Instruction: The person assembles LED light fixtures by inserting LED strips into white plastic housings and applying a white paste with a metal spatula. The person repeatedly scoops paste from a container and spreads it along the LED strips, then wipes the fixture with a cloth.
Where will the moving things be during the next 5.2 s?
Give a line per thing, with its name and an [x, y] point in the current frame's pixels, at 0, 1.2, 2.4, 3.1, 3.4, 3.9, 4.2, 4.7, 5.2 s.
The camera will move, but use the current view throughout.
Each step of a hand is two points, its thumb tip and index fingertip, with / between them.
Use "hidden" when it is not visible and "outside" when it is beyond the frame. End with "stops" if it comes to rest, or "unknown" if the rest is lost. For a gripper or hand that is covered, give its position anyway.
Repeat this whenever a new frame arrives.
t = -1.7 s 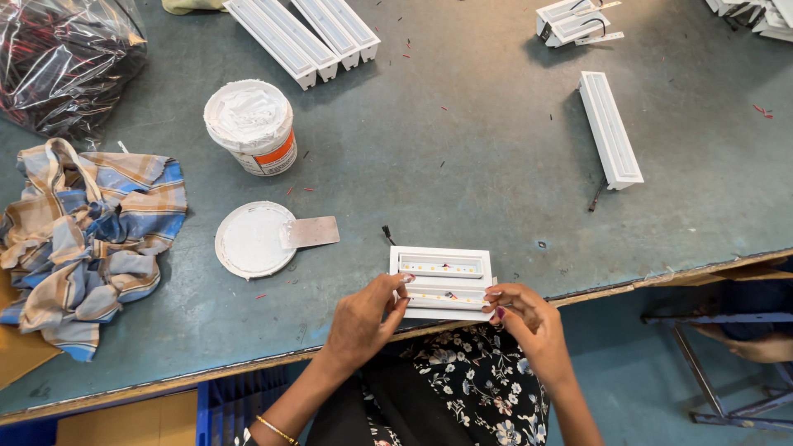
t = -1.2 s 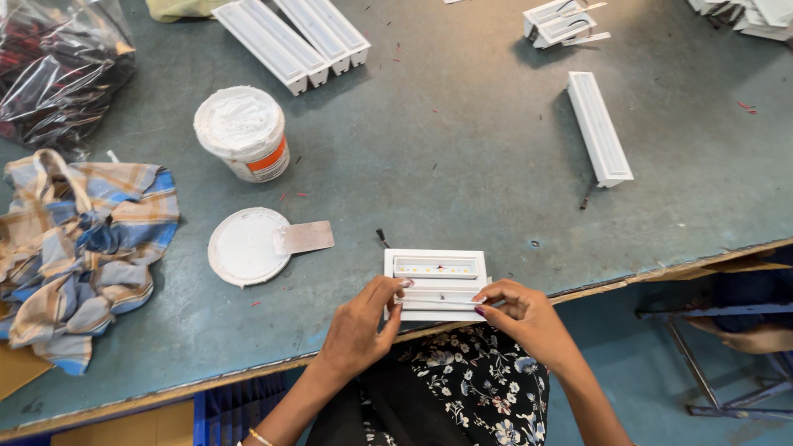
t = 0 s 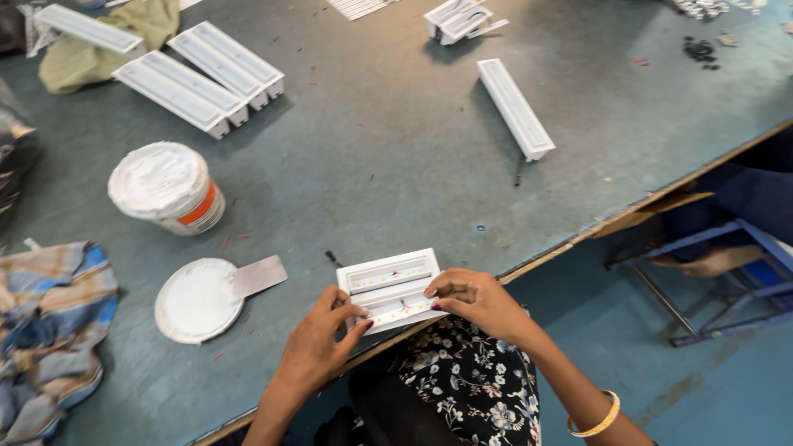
white double-slot light housing: [392, 290] [393, 289] [393, 286] [396, 288] [397, 273] [404, 260] [411, 276] [420, 299] [429, 312]
white LED strip: [399, 308] [400, 304] [399, 303] [399, 301] hidden hidden hidden [426, 312] [434, 325]
left hand: [367, 327]/[363, 319] [371, 325]/[365, 313] [382, 328]/[381, 311] [369, 332]/[380, 309] [380, 305]/[375, 284] [375, 267]/[385, 266] [386, 281]/[391, 275] [407, 344]/[413, 320] [415, 357]/[421, 332]
right hand: [437, 305]/[427, 296] [430, 311]/[428, 298] [438, 296]/[418, 295] [469, 281]/[442, 270] [470, 293]/[471, 275] [423, 287]/[440, 272] [431, 304]/[454, 291] [443, 335]/[450, 302] [453, 345]/[454, 318]

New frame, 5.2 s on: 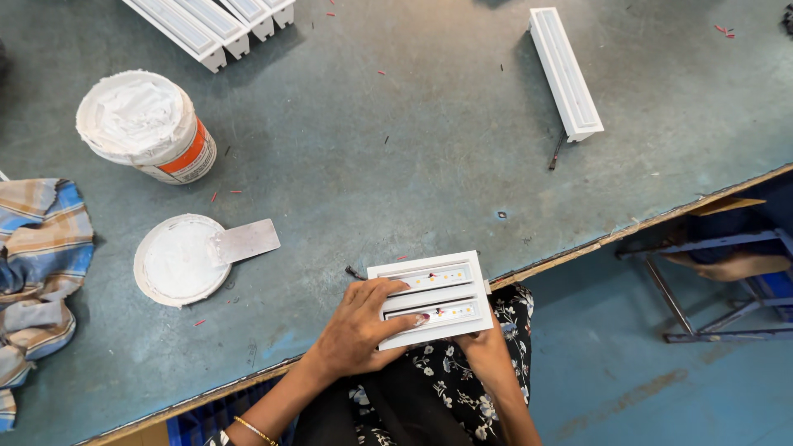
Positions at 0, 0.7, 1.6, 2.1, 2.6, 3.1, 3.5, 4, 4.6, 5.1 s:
white double-slot light housing: [429, 299] [431, 292] [433, 291] [431, 284] [421, 272] [422, 268] [419, 264] [421, 222] [415, 233] [419, 236]
white LED strip: [432, 313] [434, 309] [438, 306] [436, 299] [427, 287] [428, 283] [426, 279] [427, 232] [423, 245] [426, 248]
left hand: [407, 344]/[417, 320] [412, 351]/[414, 317] [436, 315]/[447, 234] [447, 303]/[442, 225] [447, 293]/[444, 224] [445, 288]/[442, 216] [443, 279]/[437, 207] [436, 218]/[431, 159] [417, 192]/[412, 172] [421, 206]/[415, 190]
right hand: [448, 327]/[453, 300] [490, 318]/[473, 303] [492, 309]/[470, 305] [495, 296]/[469, 301] [491, 291]/[468, 297] [483, 283]/[467, 290] [484, 278]/[465, 286] [533, 270]/[510, 272] [697, 13]/outside outside

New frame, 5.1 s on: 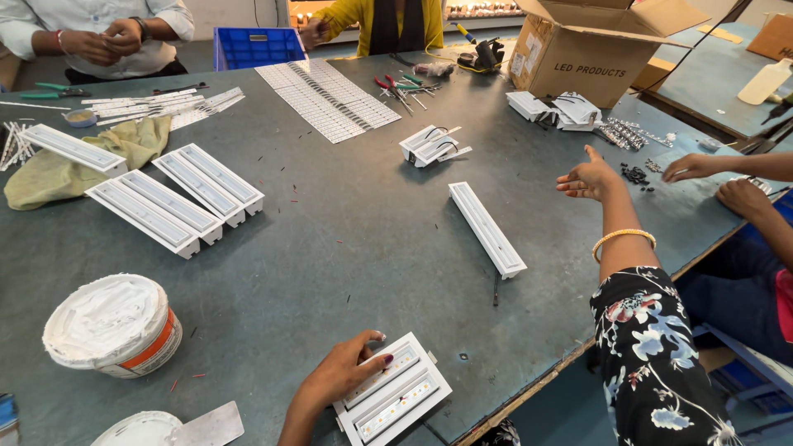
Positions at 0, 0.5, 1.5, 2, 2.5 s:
white LED strip: [399, 404] [398, 406] [397, 388] [395, 393] [391, 391]
right hand: [556, 169]/[582, 130] [536, 180]/[550, 145] [516, 295]/[507, 287] stops

